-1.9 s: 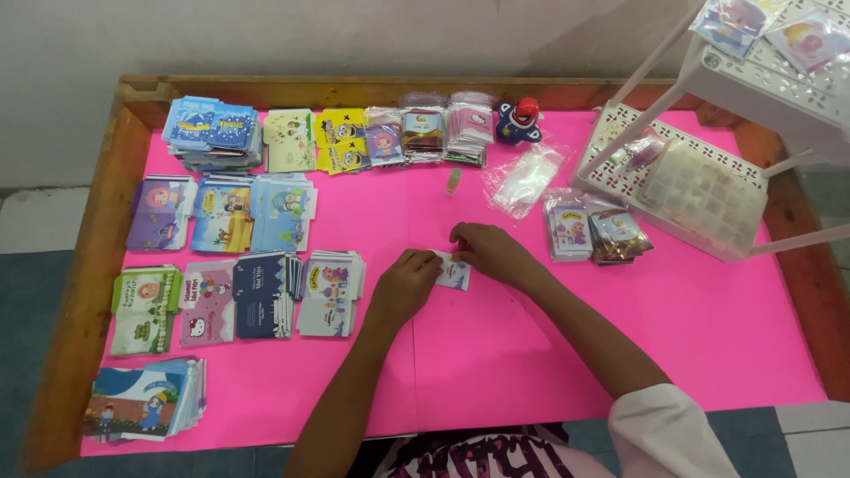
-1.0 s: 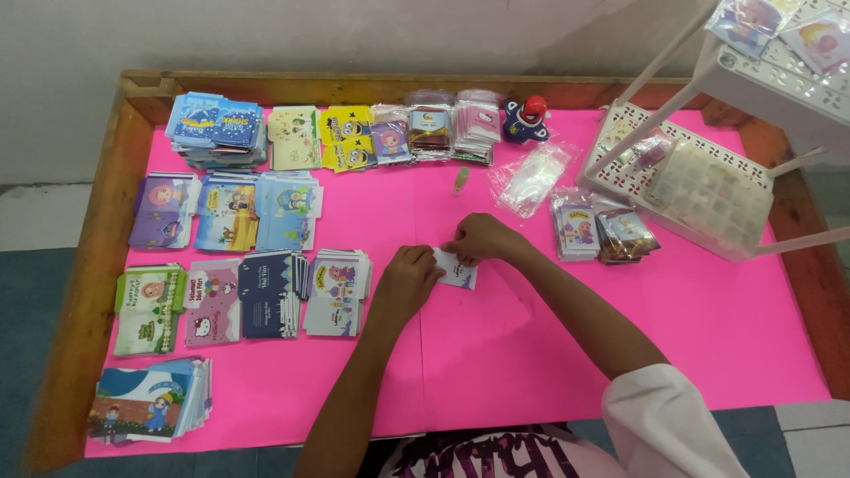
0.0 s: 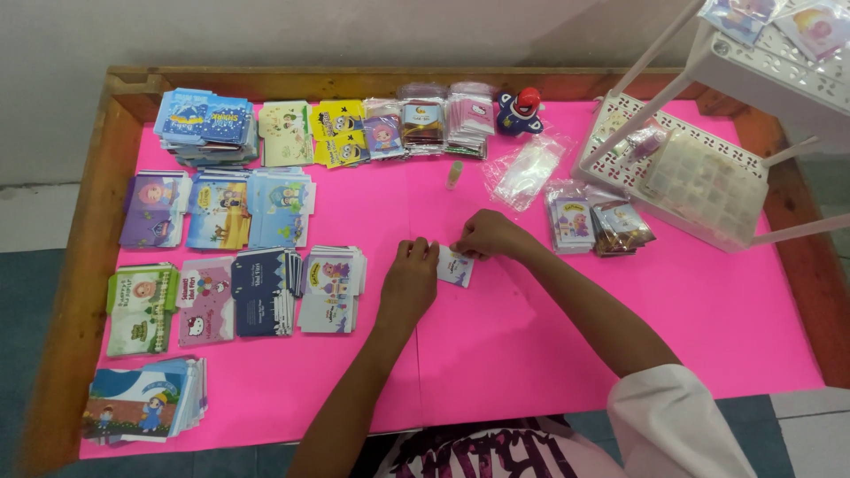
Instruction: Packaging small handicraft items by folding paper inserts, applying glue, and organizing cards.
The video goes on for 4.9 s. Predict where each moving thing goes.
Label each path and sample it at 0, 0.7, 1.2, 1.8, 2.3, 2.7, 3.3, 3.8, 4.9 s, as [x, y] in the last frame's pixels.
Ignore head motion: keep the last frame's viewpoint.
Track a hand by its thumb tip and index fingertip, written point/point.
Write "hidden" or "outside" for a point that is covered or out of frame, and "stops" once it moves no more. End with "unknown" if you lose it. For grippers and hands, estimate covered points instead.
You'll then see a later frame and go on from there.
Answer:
small folded cartoon envelope: [453, 267] [453, 268] [452, 270] [452, 267] [453, 267] [452, 267] [454, 265] [453, 271] [451, 285]
left hand: [432, 263]/[435, 250] [441, 266]/[436, 247] [442, 269]/[433, 250] [439, 267]/[433, 255] [439, 268]/[432, 256] [439, 266]/[433, 251] [435, 264]/[437, 257] [448, 256]/[447, 254] [451, 268]/[454, 268]
right hand: [459, 248]/[465, 251] [483, 259]/[489, 260] [442, 248]/[452, 251] [478, 254]/[485, 256] [446, 248]/[457, 248] [474, 255]/[482, 256] [461, 247]/[455, 240] [467, 258]/[459, 262] [465, 273]/[458, 261]

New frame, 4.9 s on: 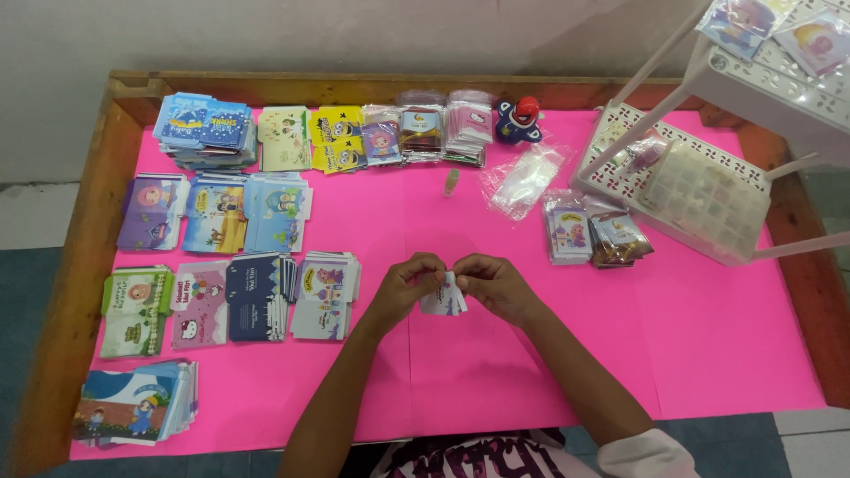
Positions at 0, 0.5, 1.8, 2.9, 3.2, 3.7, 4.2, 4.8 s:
small folded cartoon envelope: [444, 295] [442, 304] [445, 302] [443, 245] [441, 249] [446, 255] [446, 267] [452, 274]
left hand: [443, 277]/[447, 277] [449, 285]/[449, 280] [446, 279]/[445, 276] [434, 265]/[423, 250] [437, 263]/[429, 255] [434, 268]/[415, 234] [443, 274]/[446, 261] [447, 280]/[447, 273]
right hand: [458, 282]/[452, 270] [455, 285]/[452, 276] [450, 262]/[450, 271] [455, 264]/[461, 250] [456, 266]/[460, 252] [466, 261]/[469, 258] [503, 219]/[512, 206] [520, 217]/[522, 214]

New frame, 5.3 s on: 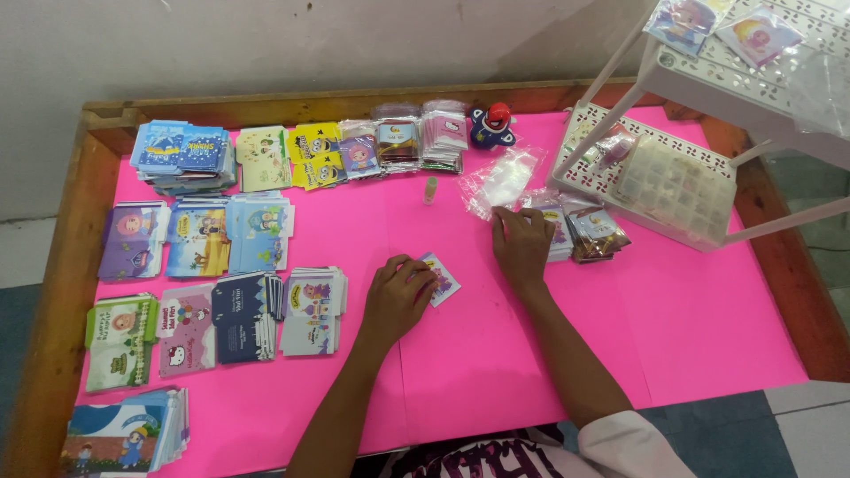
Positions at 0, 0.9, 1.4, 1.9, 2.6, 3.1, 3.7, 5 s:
small folded cartoon envelope: [437, 279] [433, 279] [440, 286] [466, 245] [451, 259] [448, 264] [437, 253] [427, 286]
clear plastic sleeve: hidden [417, 256] [407, 255] [413, 261] [430, 273] [432, 267] [435, 255] [427, 277]
left hand: [433, 284]/[432, 279] [401, 258]/[406, 252] [403, 259]/[402, 256] [418, 268]/[417, 264] [428, 284]/[431, 276] [429, 284]/[434, 279] [424, 271]/[423, 269] [416, 267]/[416, 262]
right hand: [496, 217]/[496, 212] [443, 255]/[447, 222] [433, 280]/[432, 258] [468, 235]/[473, 213] [457, 249]/[464, 237] [453, 251]/[457, 241] [453, 246]/[459, 233] [438, 269]/[434, 257]

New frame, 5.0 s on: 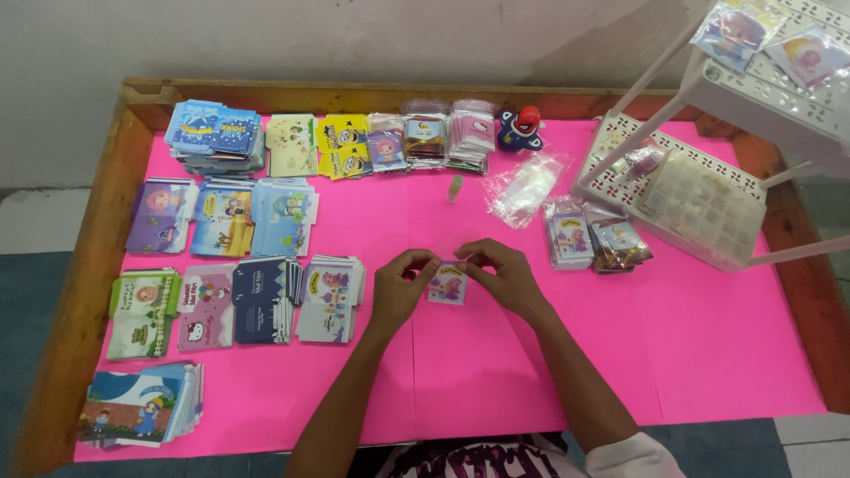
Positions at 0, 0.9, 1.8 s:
small folded cartoon envelope: [448, 283] [445, 255] [455, 255]
clear plastic sleeve: [448, 274] [445, 246] [455, 247]

